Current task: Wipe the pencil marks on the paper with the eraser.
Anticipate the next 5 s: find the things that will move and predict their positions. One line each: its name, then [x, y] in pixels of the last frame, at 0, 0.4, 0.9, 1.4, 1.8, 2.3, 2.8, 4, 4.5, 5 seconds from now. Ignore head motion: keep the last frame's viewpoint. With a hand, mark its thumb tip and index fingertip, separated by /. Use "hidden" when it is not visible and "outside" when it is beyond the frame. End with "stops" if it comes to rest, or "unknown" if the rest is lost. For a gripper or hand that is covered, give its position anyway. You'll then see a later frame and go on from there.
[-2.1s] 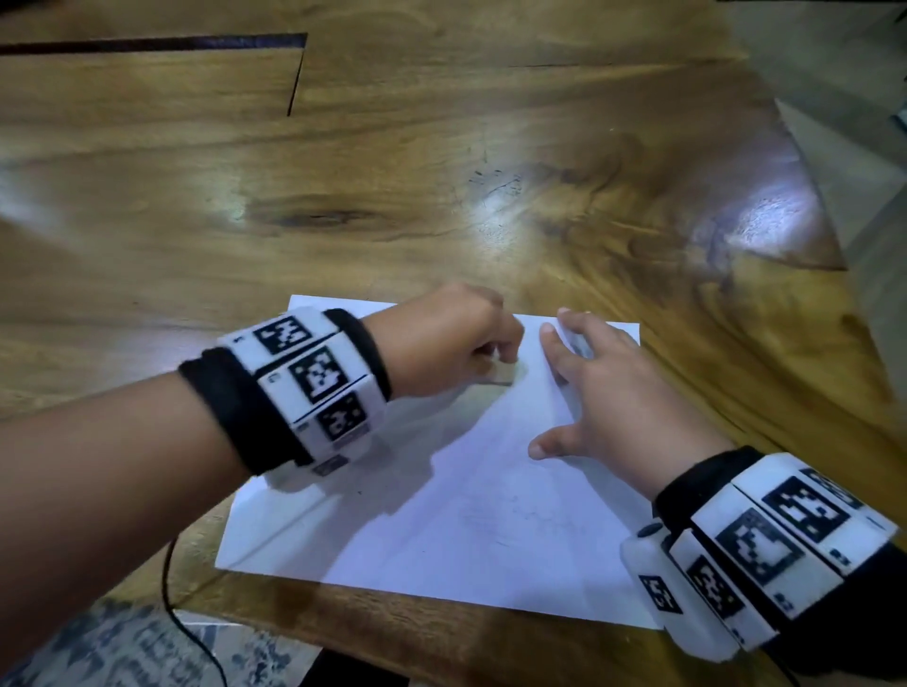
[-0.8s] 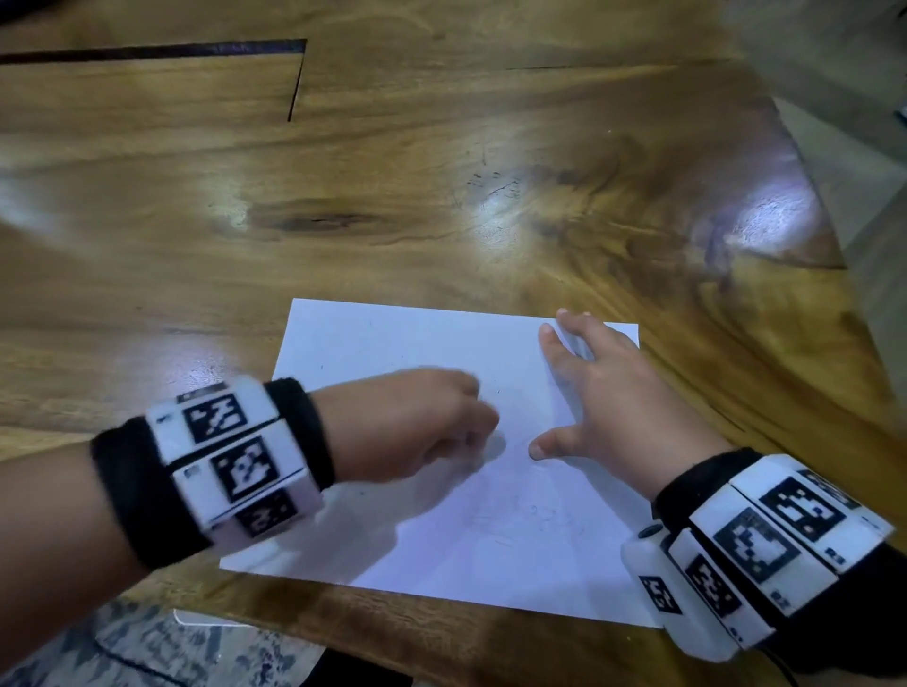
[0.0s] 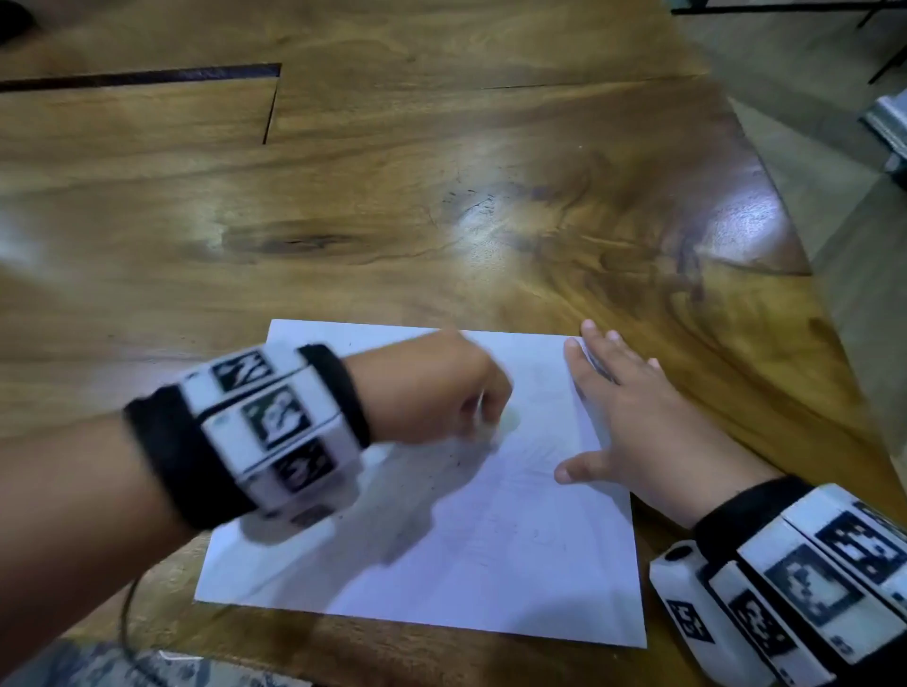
small white eraser: [485, 428] [512, 416] [546, 371] [563, 366] [566, 369] [534, 444] [471, 490] [487, 439] [497, 452] [423, 551]
left hand: [473, 419]/[492, 423] [521, 419]/[513, 411] [549, 373]/[548, 365] [564, 356]/[567, 349] [569, 361]/[569, 357] [532, 427]/[518, 439] [463, 470]/[453, 481] [503, 433]/[491, 422] [516, 449]/[503, 436] [418, 543]/[414, 549]
right hand: [541, 470]/[563, 329] [542, 471]/[564, 328] [541, 468]/[563, 325] [542, 471]/[574, 324] [542, 476]/[573, 326] [540, 470]/[575, 326] [543, 470]/[577, 326] [547, 473]/[577, 331] [547, 472]/[578, 331] [564, 486]/[575, 349]

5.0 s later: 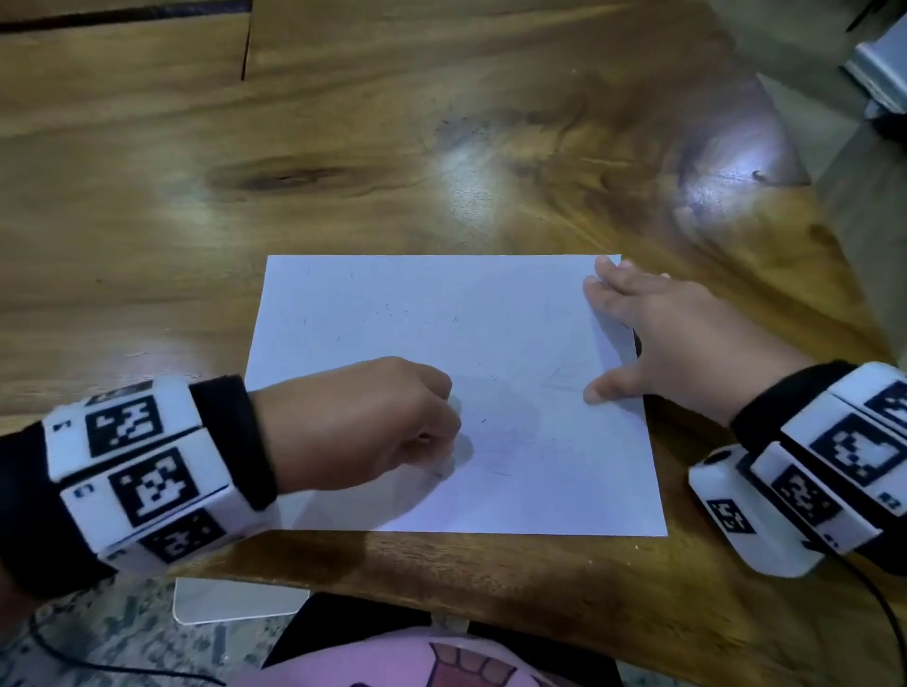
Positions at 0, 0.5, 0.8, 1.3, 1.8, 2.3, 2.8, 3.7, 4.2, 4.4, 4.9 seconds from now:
small white eraser: [442, 463] [513, 413] [572, 304] [589, 330] [562, 395] [556, 415] [541, 381] [552, 334] [591, 357] [518, 450] [534, 414]
white sheet of paper: [445, 387] [441, 392] [438, 389] [436, 390] [437, 391] [436, 391] [435, 391] [436, 391] [437, 390] [438, 391] [455, 370]
left hand: [438, 455]/[433, 463] [512, 400]/[503, 403] [574, 296]/[582, 288] [590, 320]/[594, 313] [565, 382]/[567, 381] [550, 406]/[549, 407] [558, 379]/[542, 370] [554, 326]/[554, 319] [588, 349]/[594, 345] [510, 429]/[504, 438] [533, 404]/[540, 401]
right hand: [577, 395]/[580, 265] [583, 423]/[586, 270] [583, 425]/[585, 270] [582, 426]/[582, 271] [584, 427]/[584, 268] [583, 426]/[586, 266] [584, 426]/[587, 266] [584, 424]/[587, 265] [585, 429]/[584, 274] [581, 422]/[588, 265] [588, 457]/[595, 288]

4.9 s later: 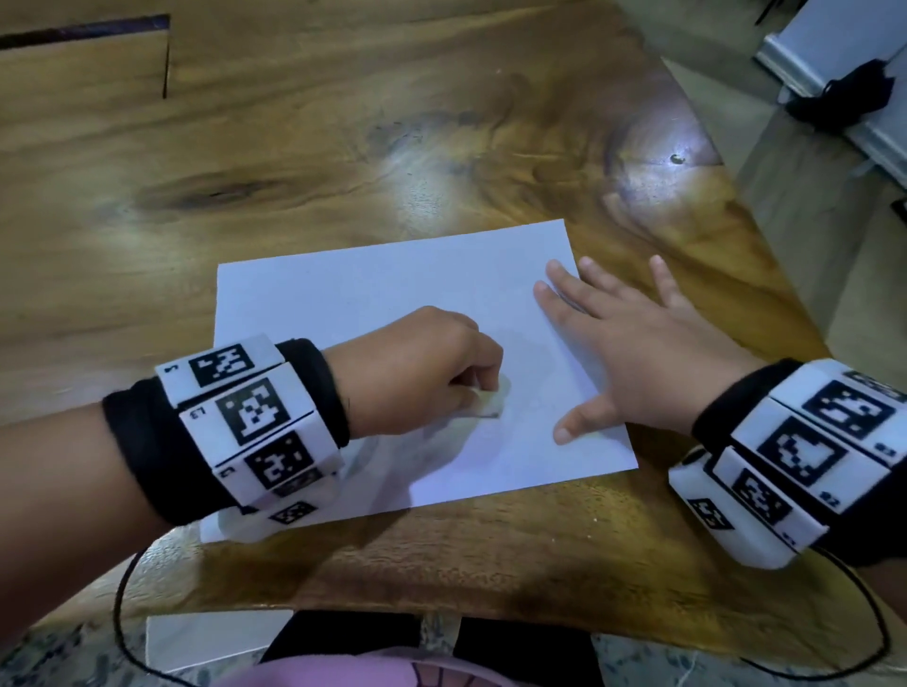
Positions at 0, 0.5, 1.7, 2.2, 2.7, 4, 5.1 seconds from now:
small white eraser: [488, 404] [548, 370] [534, 373] [537, 376] [541, 373] [514, 397] [457, 418]
white sheet of paper: [407, 370] [391, 391] stops
left hand: [485, 394]/[492, 390] [551, 363]/[549, 355] [535, 368]/[535, 365] [546, 358]/[549, 352] [549, 354]/[554, 357] [514, 393]/[513, 392] [447, 406]/[438, 414]
right hand: [542, 439]/[534, 276] [549, 441]/[507, 293] [567, 448]/[504, 304] [566, 450]/[507, 319] [563, 453]/[502, 317] [564, 451]/[504, 281] [566, 453]/[506, 279]

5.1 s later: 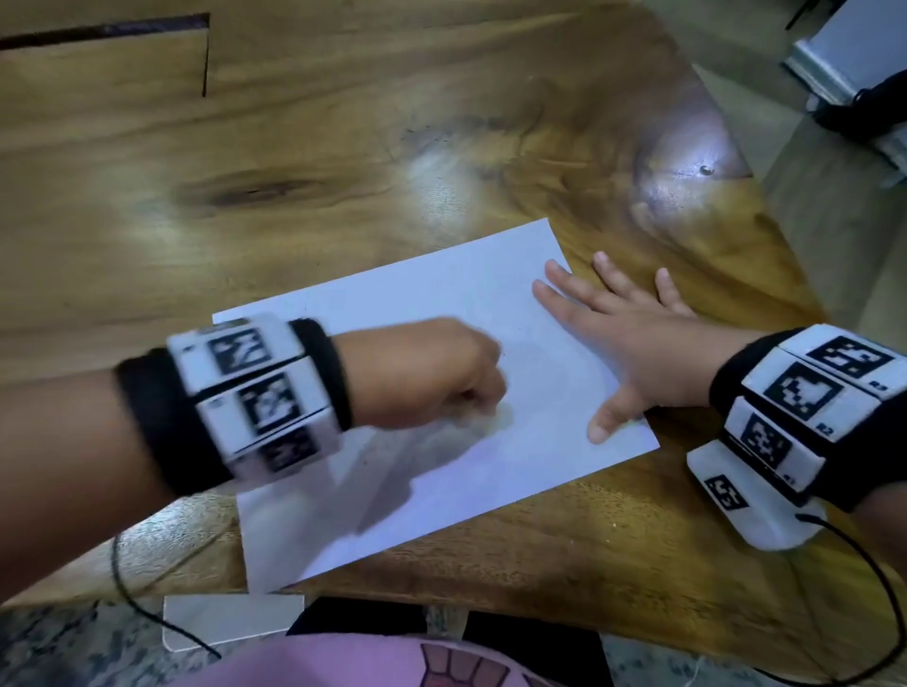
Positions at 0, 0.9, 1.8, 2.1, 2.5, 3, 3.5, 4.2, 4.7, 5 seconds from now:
small white eraser: [480, 419] [580, 369] [546, 430] [537, 386] [467, 436] [413, 459] [412, 456] [513, 334] [479, 389] [460, 413]
left hand: [472, 407]/[462, 414] [588, 360]/[584, 352] [558, 418]/[555, 414] [539, 379]/[538, 377] [462, 423]/[463, 428] [409, 439]/[419, 452] [407, 444]/[422, 446] [514, 325]/[521, 317] [464, 375]/[474, 377] [457, 413]/[443, 407]
right hand: [587, 458]/[533, 284] [583, 457]/[531, 322] [584, 460]/[530, 289] [584, 460]/[527, 294] [581, 460]/[532, 282] [585, 459]/[535, 281] [529, 453]/[510, 280] [547, 445]/[523, 255] stops

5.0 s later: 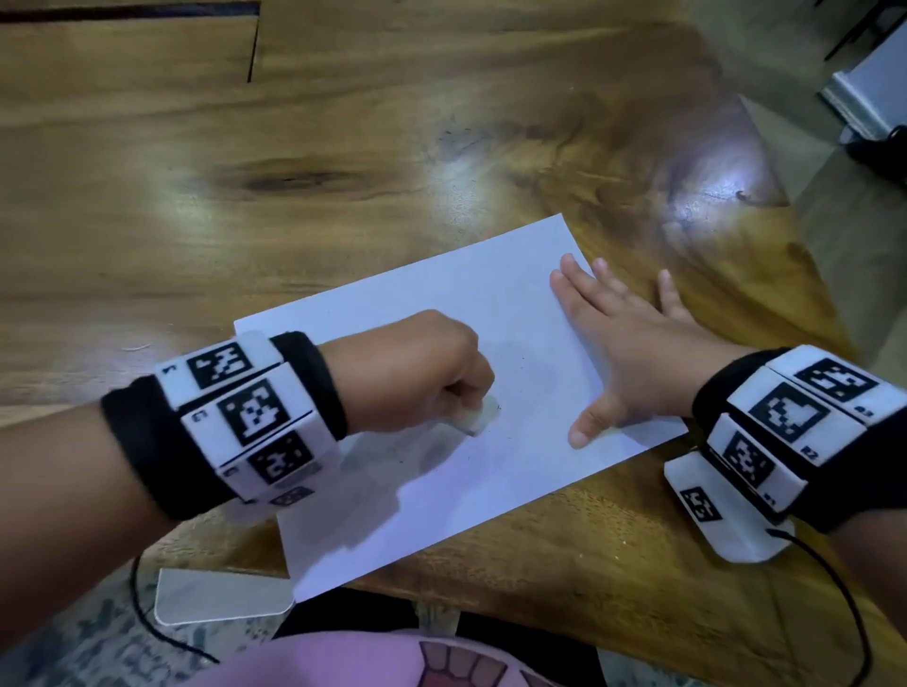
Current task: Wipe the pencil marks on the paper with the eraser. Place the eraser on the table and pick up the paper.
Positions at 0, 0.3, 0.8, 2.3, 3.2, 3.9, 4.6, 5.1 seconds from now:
small white eraser: [479, 416] [479, 417] [513, 411] [388, 166] [388, 166] [388, 166] [388, 166] hidden
white sheet of paper: [448, 391] [448, 390] [448, 389] [453, 407] [452, 394] [480, 376] [238, 504] outside
left hand: [476, 416]/[462, 409] [483, 410]/[477, 411] [510, 393]/[515, 401] [316, 441]/[327, 344] [324, 357]/[339, 283] [282, 374]/[252, 268] [31, 629]/[49, 571] outside
right hand: [561, 455]/[554, 270] [560, 458]/[552, 272] [559, 457]/[553, 270] [547, 391]/[617, 320] [578, 366]/[628, 283] [656, 392]/[608, 346] [416, 373]/[392, 377] [93, 534]/[56, 555]

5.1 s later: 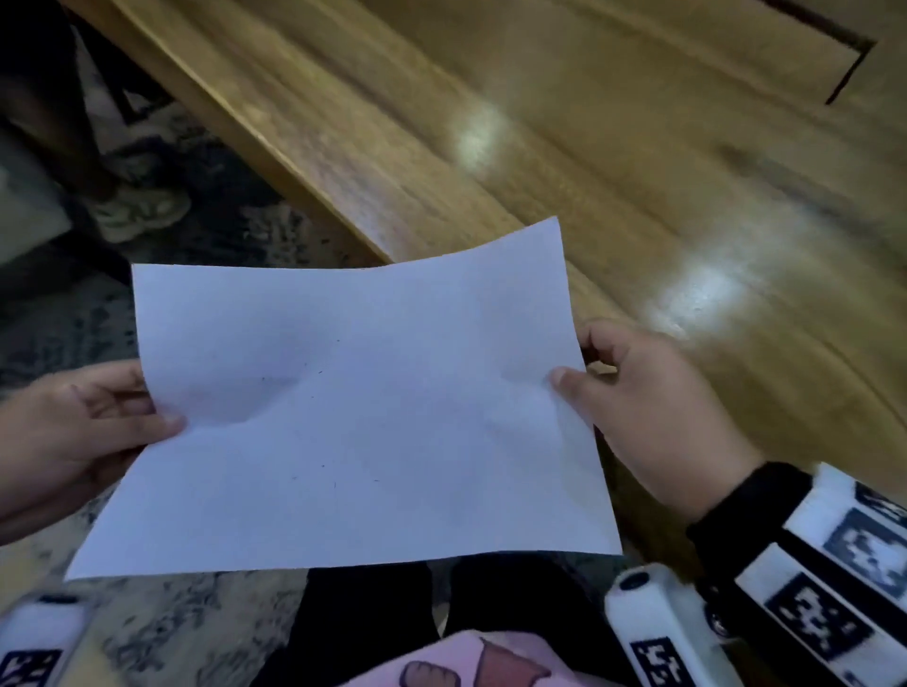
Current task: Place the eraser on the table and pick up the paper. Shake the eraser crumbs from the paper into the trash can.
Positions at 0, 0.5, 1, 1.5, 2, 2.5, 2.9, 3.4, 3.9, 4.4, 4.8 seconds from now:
white sheet of paper: [366, 414] [262, 440] [301, 452] [305, 460] [309, 444] [309, 444] [309, 452] [309, 442] [316, 450] [305, 449] [302, 447]
left hand: [180, 440]/[212, 382] [132, 488]/[146, 457] [231, 486]/[239, 460] [236, 500]/[246, 474] [262, 476]/[272, 454] [279, 472]/[291, 444] [270, 478]/[288, 449] [269, 474]/[292, 448] [272, 469]/[295, 448] [260, 473]/[282, 452] [257, 473]/[281, 449]
right hand: [552, 366]/[527, 358] [392, 366]/[378, 369] [407, 415]/[392, 387] [394, 415]/[381, 394] [379, 424]/[386, 401] [347, 443]/[357, 422] [362, 450]/[374, 425] [355, 448]/[361, 425] [337, 448]/[347, 430] [360, 438]/[376, 415] [361, 426]/[379, 404]

